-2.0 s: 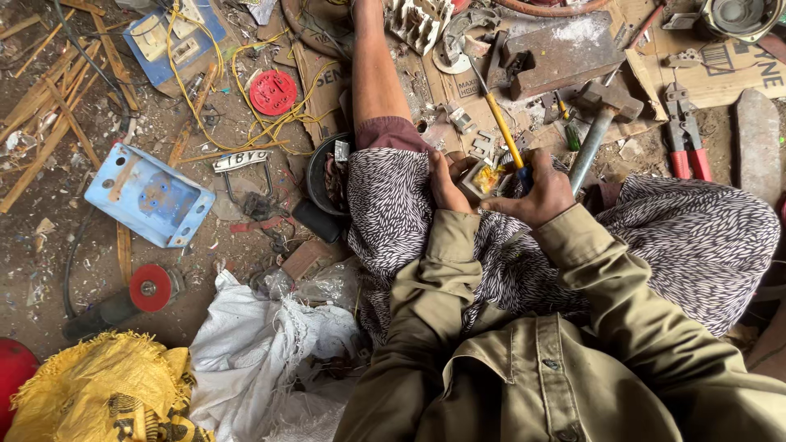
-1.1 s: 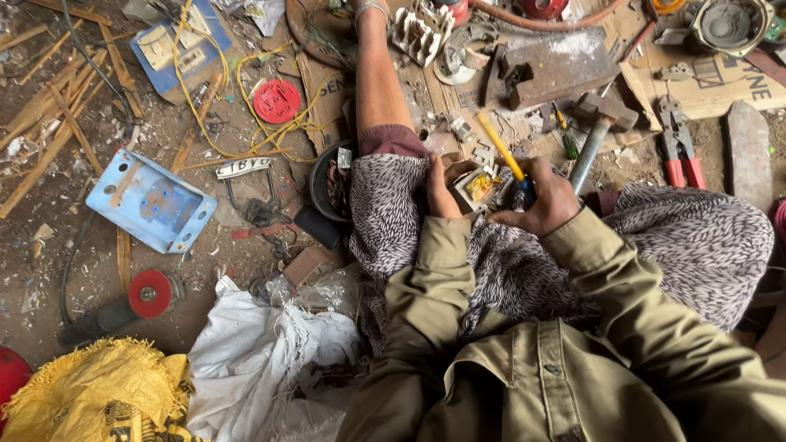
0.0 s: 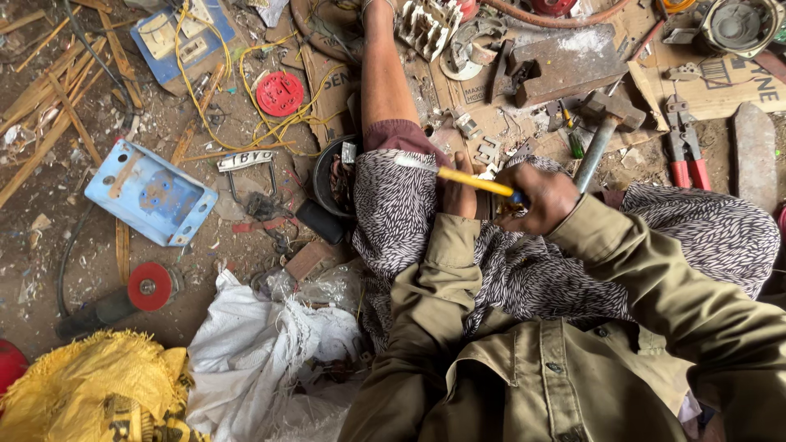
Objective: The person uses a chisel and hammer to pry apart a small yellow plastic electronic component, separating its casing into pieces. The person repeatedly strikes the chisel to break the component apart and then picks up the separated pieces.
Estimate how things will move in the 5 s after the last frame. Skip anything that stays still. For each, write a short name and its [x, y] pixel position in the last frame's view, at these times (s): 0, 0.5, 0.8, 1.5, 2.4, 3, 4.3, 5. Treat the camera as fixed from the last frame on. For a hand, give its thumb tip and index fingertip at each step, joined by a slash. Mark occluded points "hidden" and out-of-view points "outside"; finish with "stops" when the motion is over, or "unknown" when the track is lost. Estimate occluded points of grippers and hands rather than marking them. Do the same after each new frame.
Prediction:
small transformer with yellow coil: [489, 200] [494, 187] [476, 184] [461, 172] [474, 182] [490, 188] stops
yellow and blue screwdriver (chisel): [473, 182] [510, 130] [513, 208] [518, 192] [521, 197] [532, 177] [486, 160] [479, 148]
left hand: [453, 160]/[476, 163] [476, 163]/[493, 168] [445, 162]/[450, 156] [422, 169]/[444, 160] [451, 168]/[462, 166] [470, 177]/[473, 161] [457, 165]/[477, 174] [457, 163]/[460, 162]
right hand: [499, 224]/[506, 181] [530, 185]/[552, 152] [528, 233]/[540, 229] [523, 239]/[540, 228] [531, 234]/[540, 216] [513, 230]/[538, 212] [489, 216]/[518, 170] [488, 214]/[509, 167]

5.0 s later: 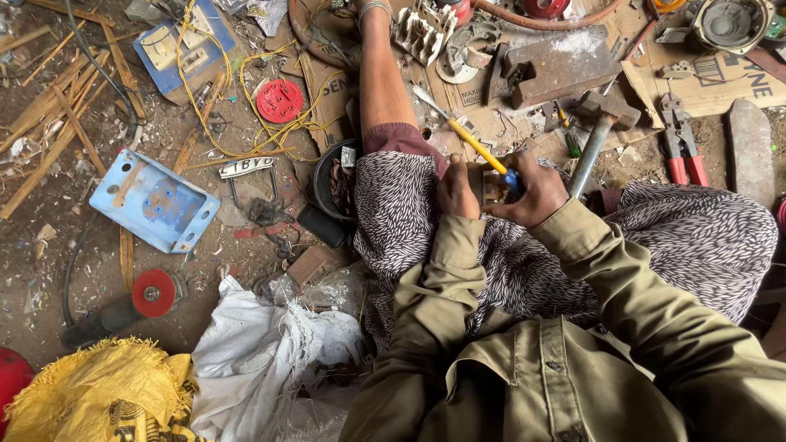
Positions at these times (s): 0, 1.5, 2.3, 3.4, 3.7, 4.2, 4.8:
small transformer with yellow coil: [489, 187] [470, 147] [538, 96] [531, 95] [535, 90] [541, 93] [531, 123]
yellow and blue screwdriver (chisel): [476, 146] [521, 135] [499, 196] stops
metal-handled hammer: [593, 145] [593, 145] [668, 65] [576, 93] [616, 87] [622, 114] [624, 112]
left hand: [455, 162]/[458, 161] [482, 144]/[470, 143] [547, 112]/[531, 75] [548, 110]/[530, 72] [547, 103]/[530, 68] [542, 81]/[540, 75] [521, 152]/[515, 103]
right hand: [486, 212]/[506, 165] [521, 175]/[546, 152] [615, 147]/[640, 134] [572, 148]/[590, 134] [599, 151]/[615, 143] [598, 169]/[609, 166] [600, 165]/[609, 165]

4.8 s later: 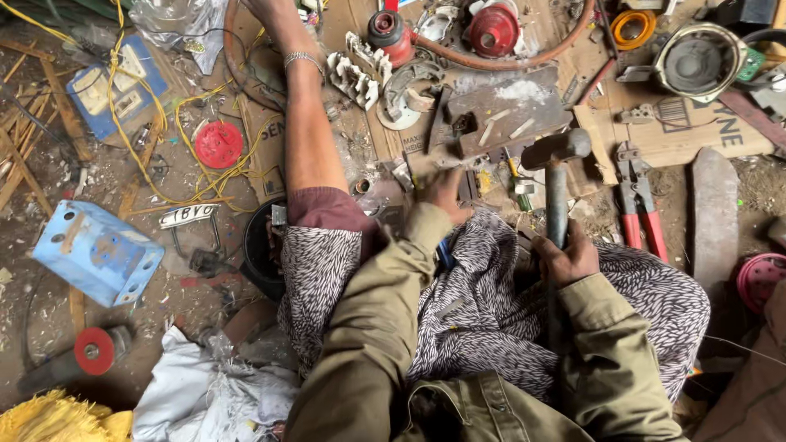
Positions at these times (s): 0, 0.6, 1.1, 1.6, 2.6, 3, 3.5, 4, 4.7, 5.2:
small transformer with yellow coil: [475, 182] [480, 158] [480, 172] [490, 168] [484, 159] [483, 149] [469, 147] [484, 144] [492, 160] [479, 150]
metal-handled hammer: [556, 190] [549, 201] [534, 200] [555, 200] [526, 186] [559, 186] [515, 172] [564, 185] [541, 180] [530, 176]
left hand: [466, 211]/[459, 161] [476, 138]/[459, 129] [484, 191]/[475, 146] [466, 191]/[507, 171] [489, 166]/[476, 138] [485, 164]/[475, 131] [476, 163]/[465, 137] [479, 136]/[458, 139] [505, 180]/[478, 143] [486, 170]/[474, 150]
right hand: [537, 238]/[549, 236] [532, 247]/[543, 239] [523, 246]/[533, 241] [535, 238]/[543, 234] [514, 232]/[528, 217] [535, 230]/[551, 216] [510, 224]/[527, 207] [537, 229]/[553, 211] [524, 230]/[537, 209] [515, 229]/[526, 212]

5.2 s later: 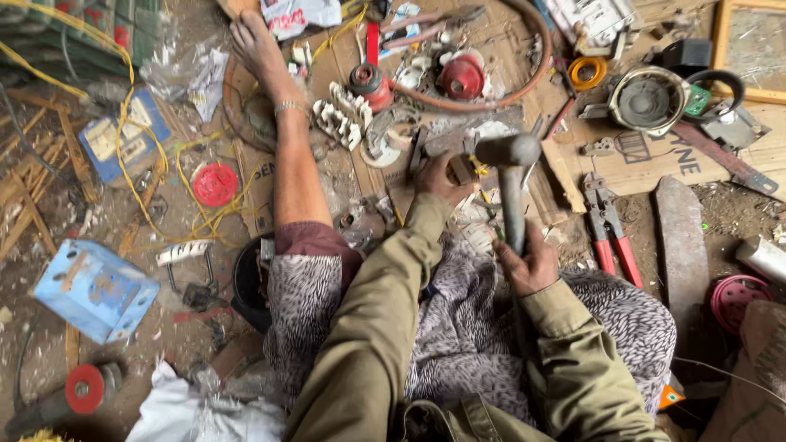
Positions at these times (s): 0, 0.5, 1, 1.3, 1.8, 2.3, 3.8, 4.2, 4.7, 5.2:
small transformer with yellow coil: [467, 168] [463, 155] [470, 147] [463, 157] [455, 168] [469, 156] [433, 192] [432, 200] [391, 226] [407, 242]
metal-handled hammer: [511, 193] [555, 189] [540, 188] [543, 180] [513, 197] [563, 189] [489, 364] outside [466, 332] [402, 370]
left hand: [474, 187]/[462, 168] [457, 164]/[431, 150] [470, 170]/[454, 132] [456, 185]/[454, 149] [470, 175]/[455, 152] [454, 162]/[458, 129] [420, 206]/[421, 177] [403, 201]/[434, 203] [347, 215]/[371, 195] [367, 233]/[390, 207]
right hand: [499, 244]/[511, 227] [523, 237]/[536, 221] [513, 245]/[527, 232] [515, 237]/[528, 219] [497, 240]/[508, 218] [525, 236]/[542, 213] [490, 320]/[512, 283] [494, 372]/[517, 349] [489, 328]/[499, 309] [394, 289]/[423, 244]

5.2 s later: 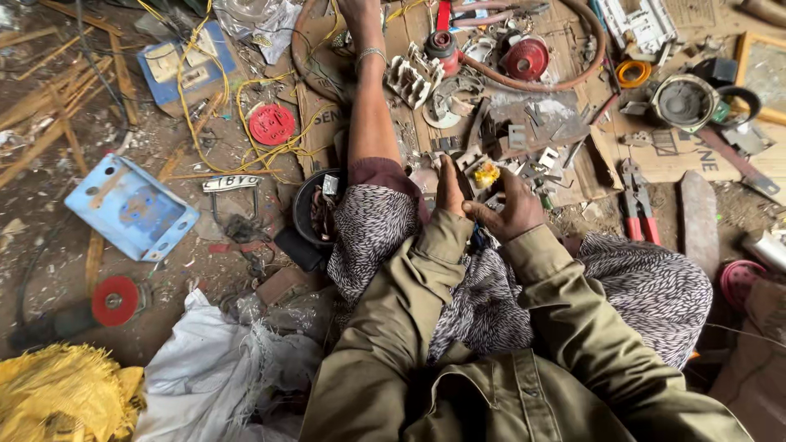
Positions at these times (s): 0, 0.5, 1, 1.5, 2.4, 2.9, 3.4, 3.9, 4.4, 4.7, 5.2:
small transformer with yellow coil: [480, 174] [486, 173] [467, 172] [487, 182] [508, 185] [501, 211] [495, 212] [494, 204] [490, 204] [499, 208] [501, 206]
metal-handled hammer: [527, 242] [481, 248] stops
left hand: [441, 162]/[456, 149] [448, 160]/[473, 155] [434, 158]/[468, 152] [471, 164]/[478, 164] [504, 173]/[501, 171] [494, 177]/[503, 185] [487, 174]/[488, 175] [473, 161]/[502, 186] [468, 160]/[493, 167] [477, 161]/[493, 176] [484, 164]/[493, 198]
right hand: [469, 211]/[501, 173] [474, 196]/[505, 160] [459, 211]/[487, 164] [472, 208]/[500, 167] [501, 218]/[516, 168] [536, 177]/[533, 181] [507, 204]/[508, 197] [496, 230]/[490, 184] [492, 231]/[484, 183] [497, 225]/[493, 189] [490, 229]/[488, 185]

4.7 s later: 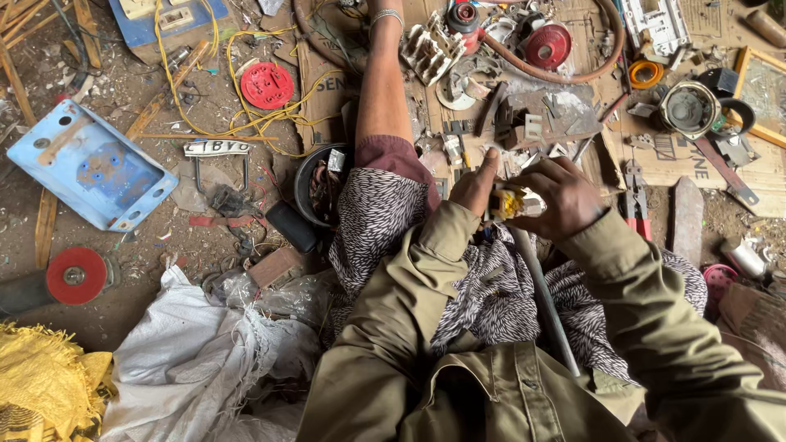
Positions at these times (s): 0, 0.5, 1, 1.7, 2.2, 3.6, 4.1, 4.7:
small transformer with yellow coil: [507, 203] [508, 200] [494, 156] [507, 139] [464, 126] [454, 136] [453, 137] [454, 149]
yellow and blue screwdriver (chisel): [467, 158] [467, 158] [467, 158] [467, 158] [467, 158] [515, 208] [518, 213] [556, 188]
metal-handled hammer: [532, 264] [532, 264] [532, 264] [572, 216] [515, 310] stops
left hand: [487, 150]/[494, 168] [492, 154]/[491, 191] [501, 172]/[488, 151] [520, 173]/[509, 121] [478, 147]/[468, 111] [435, 134]/[436, 132] [442, 138]/[444, 132] [433, 145]/[439, 116]
right hand: [509, 221]/[509, 182] [501, 224]/[504, 177] [526, 239]/[551, 197] [496, 257]/[497, 252] [489, 205]/[489, 204] [562, 258]/[550, 227] [545, 259]/[550, 225] [521, 237]/[536, 221]

